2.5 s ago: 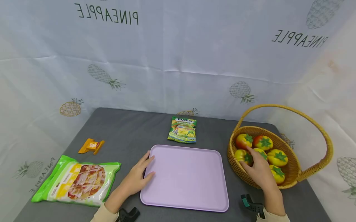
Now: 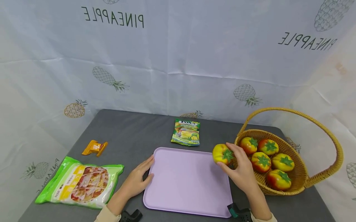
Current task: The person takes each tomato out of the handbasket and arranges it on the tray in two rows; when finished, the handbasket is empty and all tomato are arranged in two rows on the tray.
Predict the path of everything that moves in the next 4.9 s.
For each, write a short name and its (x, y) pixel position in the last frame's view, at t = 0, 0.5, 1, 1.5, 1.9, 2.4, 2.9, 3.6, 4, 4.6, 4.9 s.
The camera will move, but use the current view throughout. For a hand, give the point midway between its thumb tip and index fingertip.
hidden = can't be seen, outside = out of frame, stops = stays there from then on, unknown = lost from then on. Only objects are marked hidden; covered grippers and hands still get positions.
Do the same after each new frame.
yellow-red tomato: (222, 154) (189, 153) (173, 155) (170, 153) stops
right hand: (223, 155) (188, 153) (170, 154) (167, 153) (168, 153) (187, 150) (232, 150) (256, 152) (260, 156) (262, 160) (262, 159)

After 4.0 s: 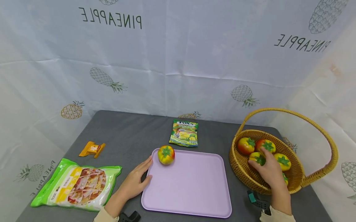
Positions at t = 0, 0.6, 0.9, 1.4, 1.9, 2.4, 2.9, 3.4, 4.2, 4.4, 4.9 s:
yellow-red tomato: (258, 161) (257, 160) (257, 160) (254, 153) (238, 150) (214, 151) (192, 156) (189, 155) stops
right hand: (257, 156) (259, 160) (260, 159) (255, 152) (240, 149) (213, 151) (190, 156) (186, 155) (189, 156) (196, 153) (231, 141)

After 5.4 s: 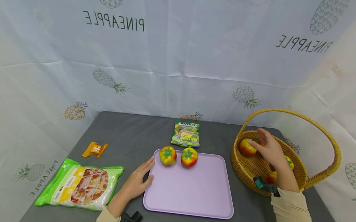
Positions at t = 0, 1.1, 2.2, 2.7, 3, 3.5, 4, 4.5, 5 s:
yellow-red tomato: (248, 147) (248, 147) (246, 144) (241, 147) (230, 150) (214, 155) (209, 159) (209, 159) (212, 159)
right hand: (256, 135) (251, 144) (248, 142) (243, 145) (231, 149) (213, 156) (208, 158) (208, 158) (210, 156)

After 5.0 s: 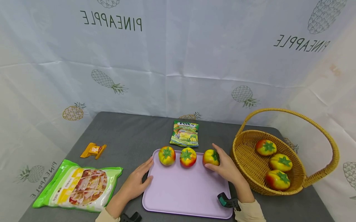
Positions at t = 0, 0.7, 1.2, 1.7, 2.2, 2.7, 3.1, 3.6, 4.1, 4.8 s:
yellow-red tomato: (278, 180) (278, 180) (278, 180) (278, 180) (278, 180) (273, 178) (272, 179) (269, 171) (255, 161) (217, 165)
right hand: (209, 156) (218, 152) (245, 155) (271, 164) (275, 170) (275, 176) (275, 178) (270, 168) (256, 159) (217, 166)

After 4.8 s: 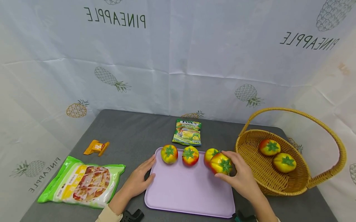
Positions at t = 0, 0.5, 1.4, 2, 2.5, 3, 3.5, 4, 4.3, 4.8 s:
yellow-red tomato: (221, 165) (190, 171) (167, 180) stops
right hand: (220, 166) (186, 173) (163, 180) (163, 179) (177, 173) (221, 155) (263, 139) (272, 142) (271, 145) (269, 147)

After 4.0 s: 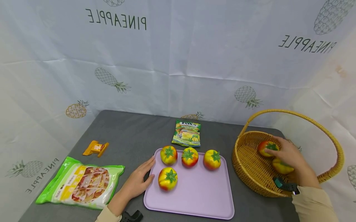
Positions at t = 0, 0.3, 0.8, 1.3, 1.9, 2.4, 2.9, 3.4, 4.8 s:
yellow-red tomato: (268, 149) (268, 148) (267, 149) (266, 148) (265, 145) (246, 150) (217, 168) (197, 179) (191, 182)
right hand: (271, 143) (270, 146) (268, 149) (267, 149) (264, 143) (245, 151) (217, 171) (196, 183) (196, 181)

